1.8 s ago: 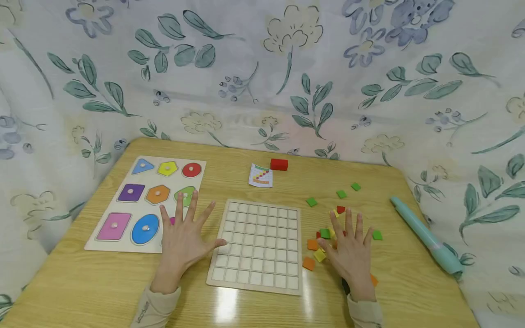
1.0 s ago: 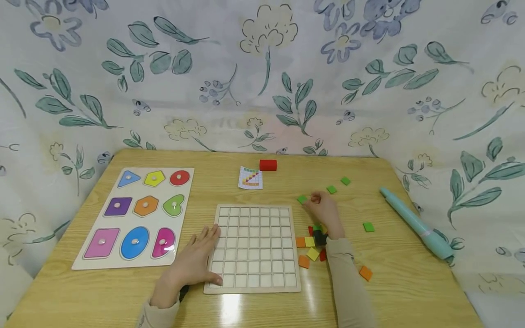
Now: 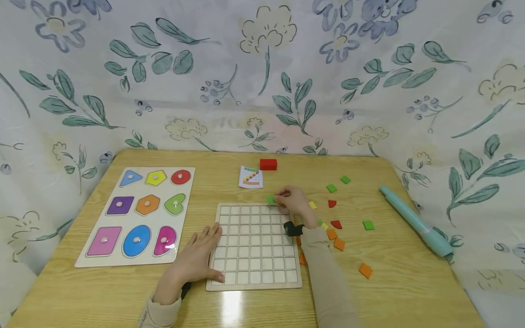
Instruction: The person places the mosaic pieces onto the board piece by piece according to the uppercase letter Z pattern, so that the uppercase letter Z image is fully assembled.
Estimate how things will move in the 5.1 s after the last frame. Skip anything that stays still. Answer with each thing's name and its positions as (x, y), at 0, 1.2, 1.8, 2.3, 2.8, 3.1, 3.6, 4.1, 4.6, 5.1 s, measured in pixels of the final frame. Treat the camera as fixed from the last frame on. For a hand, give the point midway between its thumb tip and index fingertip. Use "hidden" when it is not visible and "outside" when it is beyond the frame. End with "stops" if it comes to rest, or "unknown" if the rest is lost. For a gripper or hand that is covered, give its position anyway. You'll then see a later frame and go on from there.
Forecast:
green square mosaic tile: (272, 200) (233, 210) stops
green square mosaic tile: (345, 179) (345, 179) (345, 179) (344, 179) (342, 179) (340, 180) (314, 179) (247, 207) (243, 210) (244, 210)
right hand: (269, 198) (231, 207) (239, 200) (333, 173) (342, 179) (336, 181) (311, 178) (244, 200) (240, 204) (304, 178)

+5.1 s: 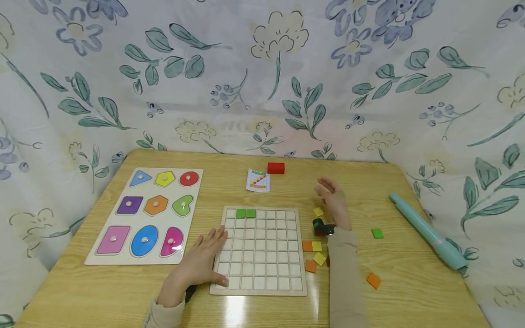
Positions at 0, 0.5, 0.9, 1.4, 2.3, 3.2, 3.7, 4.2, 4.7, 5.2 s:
green square mosaic tile: (339, 193) (339, 192) (339, 193) (284, 200) (261, 213) stops
green square mosaic tile: (377, 233) (377, 233) (377, 233) (377, 233) (377, 233) (378, 232) (373, 232) (313, 209) (270, 213) (270, 213)
right hand: (312, 182) (335, 190) (332, 191) (281, 196) (278, 198) (378, 233) (365, 229) (310, 207) (264, 209) (285, 203)

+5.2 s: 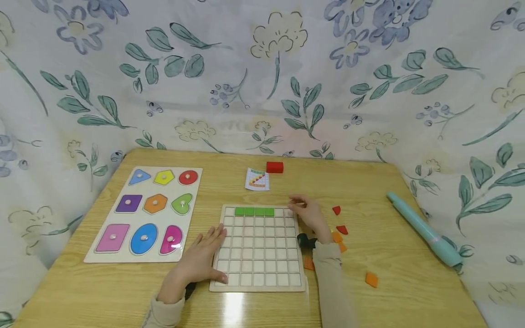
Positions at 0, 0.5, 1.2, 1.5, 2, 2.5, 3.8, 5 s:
green square mosaic tile: (320, 228) (319, 228) (311, 216) (311, 216) (304, 211) (278, 212) stops
yellow square mosaic tile: (317, 209) (317, 209) (317, 209) (317, 209) (317, 209) (317, 209) (314, 207) (269, 221)
right hand: (284, 201) (316, 223) (314, 214) (305, 217) (301, 208) (274, 208) (311, 208) (267, 217)

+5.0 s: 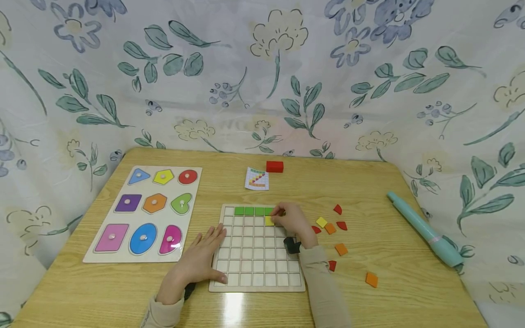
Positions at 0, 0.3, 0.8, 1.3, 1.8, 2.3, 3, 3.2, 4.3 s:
yellow square mosaic tile: (322, 221) (322, 221) (322, 221) (322, 221) (319, 220) (306, 213) (262, 228) (260, 229) (258, 231)
right hand: (266, 217) (265, 219) (292, 208) (322, 217) (317, 221) (303, 212) (259, 226) (255, 227) (278, 221)

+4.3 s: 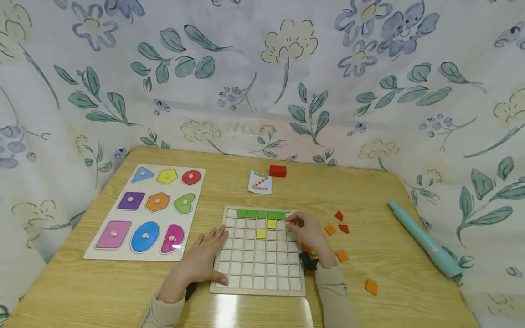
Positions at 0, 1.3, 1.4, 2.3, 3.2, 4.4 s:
yellow square mosaic tile: hidden (314, 249) (315, 250) (276, 228) (248, 244) (249, 244)
right hand: (281, 224) (310, 251) (310, 250) (272, 226) (242, 243) (309, 243)

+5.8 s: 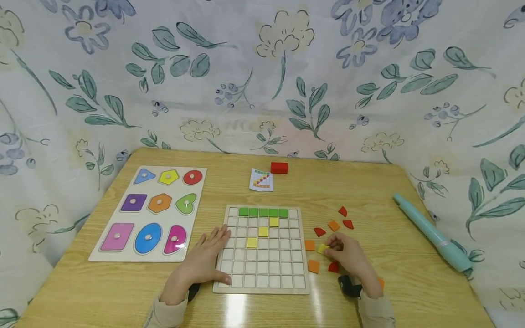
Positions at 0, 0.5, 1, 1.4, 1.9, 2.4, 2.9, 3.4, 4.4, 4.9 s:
yellow square mosaic tile: (322, 249) (299, 229) (249, 248) (243, 253) stops
right hand: (320, 248) (295, 228) (246, 246) (237, 250) (235, 252) (240, 248) (304, 217) (332, 222) (336, 211) (330, 213)

